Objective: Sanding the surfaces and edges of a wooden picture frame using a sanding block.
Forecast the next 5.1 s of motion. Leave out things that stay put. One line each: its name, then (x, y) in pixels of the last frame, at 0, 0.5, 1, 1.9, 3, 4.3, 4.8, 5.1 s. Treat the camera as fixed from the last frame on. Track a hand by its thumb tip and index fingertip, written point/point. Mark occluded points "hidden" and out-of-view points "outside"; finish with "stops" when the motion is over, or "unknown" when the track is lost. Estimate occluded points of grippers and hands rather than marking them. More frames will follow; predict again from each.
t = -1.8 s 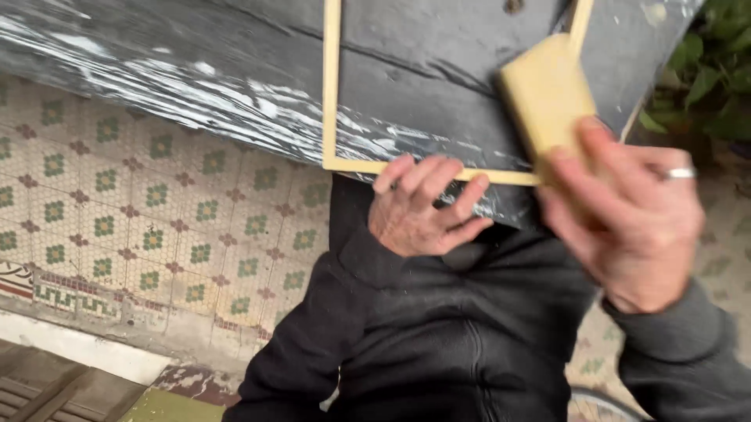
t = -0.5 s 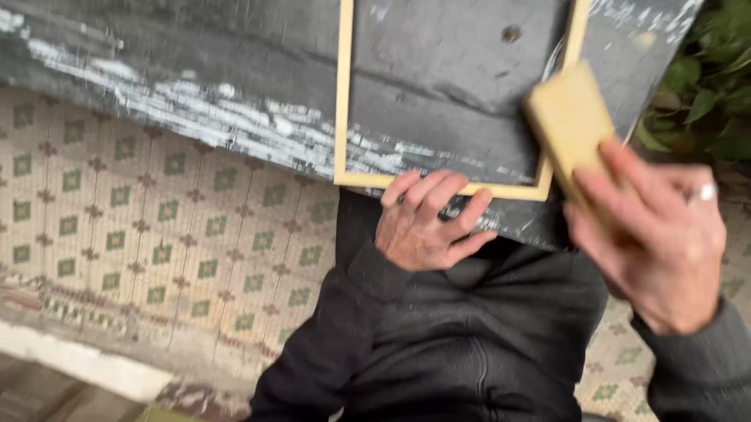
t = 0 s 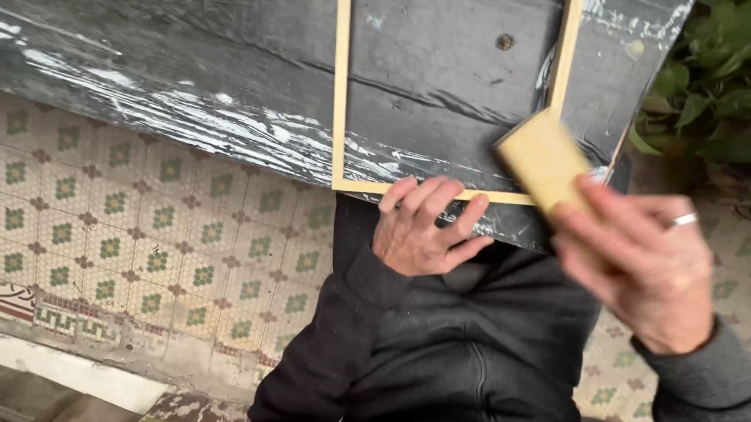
yellow sanding block: (567, 197) (544, 204) (531, 206) (548, 168) (541, 207) (544, 203) (523, 203) (538, 204)
right hand: (566, 245)/(564, 204) (546, 257)/(544, 215) (534, 257)/(529, 218) (548, 221)/(547, 184) (551, 253)/(546, 217) (540, 258)/(538, 214) (525, 256)/(521, 211) (543, 255)/(537, 217)

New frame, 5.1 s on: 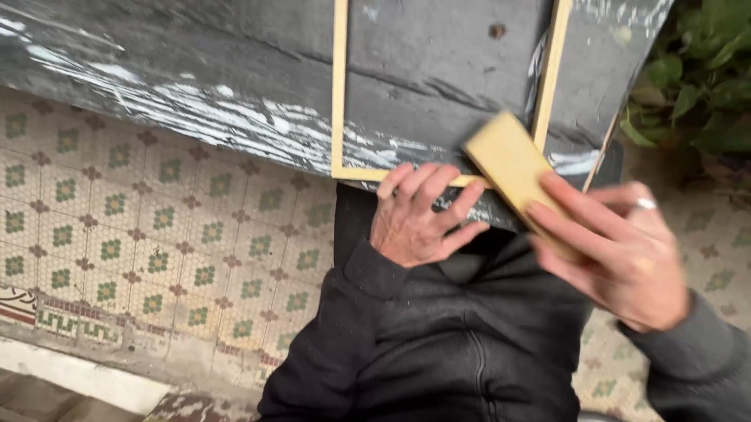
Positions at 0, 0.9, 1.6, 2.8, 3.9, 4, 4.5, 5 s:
yellow sanding block: (534, 196) (567, 173) (525, 186) (569, 166) (559, 185) (568, 134) (566, 154) (551, 182)
left hand: (484, 223)/(480, 183) (484, 222)/(480, 184) (486, 220)/(481, 181) (485, 220)/(468, 178) (485, 218)/(472, 175) (481, 221)/(471, 178) (482, 216)/(466, 173) (482, 215)/(467, 172)
right hand: (540, 245)/(534, 208) (567, 218)/(563, 179) (531, 237)/(525, 197) (578, 222)/(574, 178) (582, 238)/(573, 192) (574, 190)/(577, 147) (579, 205)/(575, 163) (569, 228)/(559, 186)

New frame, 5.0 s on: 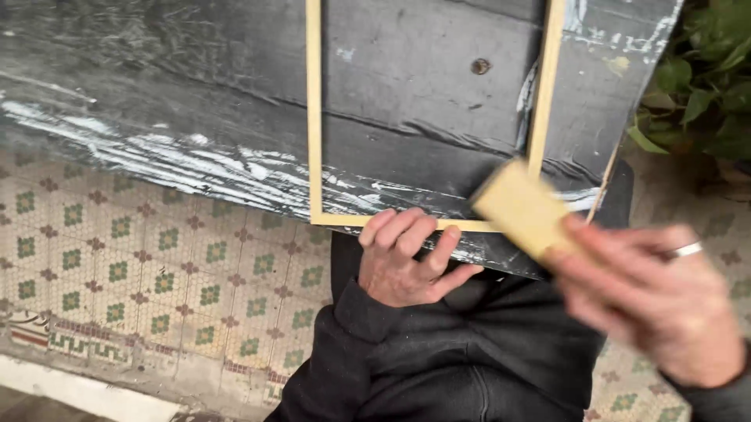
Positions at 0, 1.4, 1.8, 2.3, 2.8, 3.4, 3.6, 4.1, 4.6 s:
light wooden picture frame: (428, 94) (417, 102) (411, 106) (434, 80) (438, 87) (440, 73) (439, 78) (435, 67) (438, 69)
yellow sanding block: (549, 238) (651, 336) (645, 282) (586, 227) (547, 212) (574, 24) (557, 135) (548, 198) (549, 163)
left hand: (478, 264)/(457, 227) (491, 253)/(505, 236) (511, 281)/(503, 228) (431, 61)/outside outside outside outside stops
right hand: (570, 287)/(557, 246) (702, 295)/(668, 266) (683, 312)/(649, 256) (566, 254)/(608, 188) (523, 220)/(541, 162) (547, 87)/(569, 17) (530, 162)/(558, 99) (525, 183)/(544, 123) (528, 155)/(542, 99)

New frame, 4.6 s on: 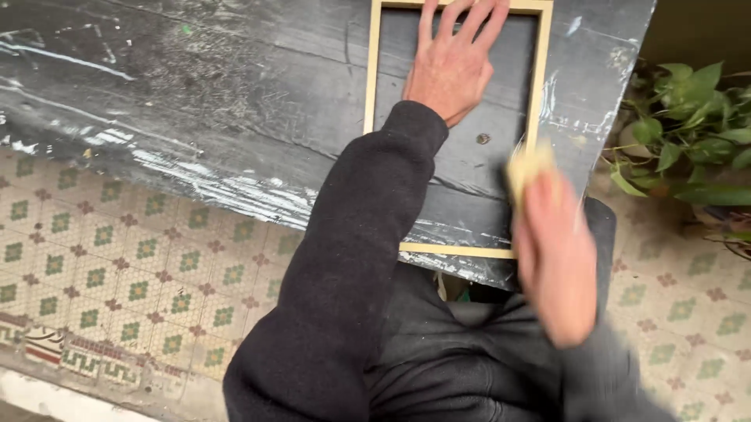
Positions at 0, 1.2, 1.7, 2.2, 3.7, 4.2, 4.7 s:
light wooden picture frame: (451, 127) (439, 130) (439, 136) (439, 133) (439, 133) (442, 136) (438, 144)
yellow sanding block: (537, 205) (519, 258) (521, 215) (526, 130) (522, 255) (532, 225) (648, 247)
left hand: (484, 55)/outside (469, 60)/(480, 12) (470, 65)/(475, 29) (472, 69)/(477, 45) (471, 64)/(481, 16) (472, 65)/(485, 20) unknown
right hand: (522, 198)/(531, 160) (506, 258)/(509, 219) (506, 227)/(509, 192) (510, 158)/(518, 112) (506, 239)/(510, 201) (512, 225)/(515, 183) (637, 230)/(678, 183)

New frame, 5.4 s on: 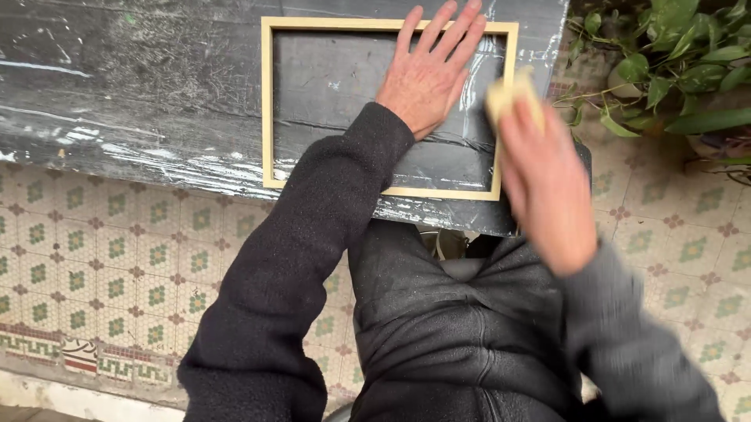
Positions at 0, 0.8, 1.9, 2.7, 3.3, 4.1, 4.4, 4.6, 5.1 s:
light wooden picture frame: (385, 109) (387, 120) (386, 116) (379, 114) (390, 118) (368, 114) (380, 109) (378, 111) (377, 127)
yellow sanding block: (522, 135) (508, 200) (504, 174) (510, 88) (511, 165) (492, 85) (502, 157) (503, 136) (496, 214)
left hand: (469, 77)/(481, 17) (450, 87)/(475, 26) (447, 89)/(473, 27) (450, 90)/(474, 33) (445, 95)/(471, 37) (443, 87)/(464, 27) (440, 85)/(462, 25) (442, 86)/(465, 27) (435, 103)/(458, 44)
right hand: (507, 154)/(510, 109) (496, 196)/(491, 153) (489, 172)/(485, 129) (494, 126)/(496, 88) (492, 185)/(490, 143) (482, 126)/(480, 84) (483, 178)/(481, 140) (489, 156)/(486, 110) (481, 215)/(477, 173)

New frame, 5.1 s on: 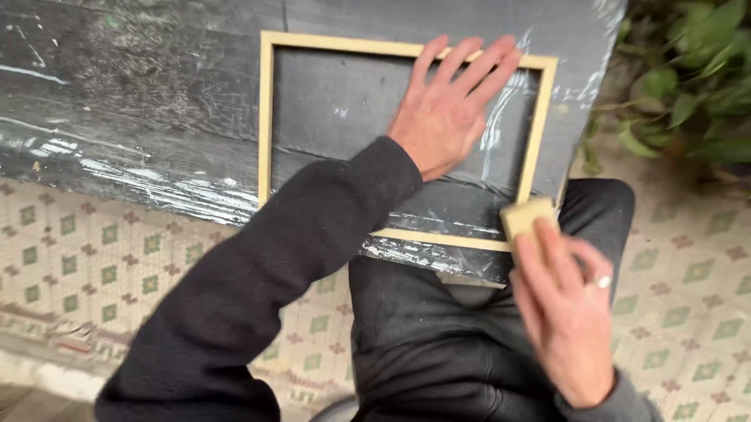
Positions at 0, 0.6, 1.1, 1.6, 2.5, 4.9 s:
light wooden picture frame: (399, 143) (391, 163) (471, 135) (469, 132) (463, 135) (453, 123)
yellow sanding block: (540, 264) (650, 250) (644, 142) (582, 222) (569, 218) (578, 155)
left hand: (468, 118)/(504, 53) (420, 89)/(450, 59) (412, 86)/outside (512, 41)/outside (504, 57)/outside (498, 44)/(501, 14)
right hand: (519, 259)/(521, 216) (632, 250)/(674, 218) (610, 140)/(646, 80) (559, 205)/(566, 162) (546, 212)/(553, 171) (557, 177)/(564, 123)

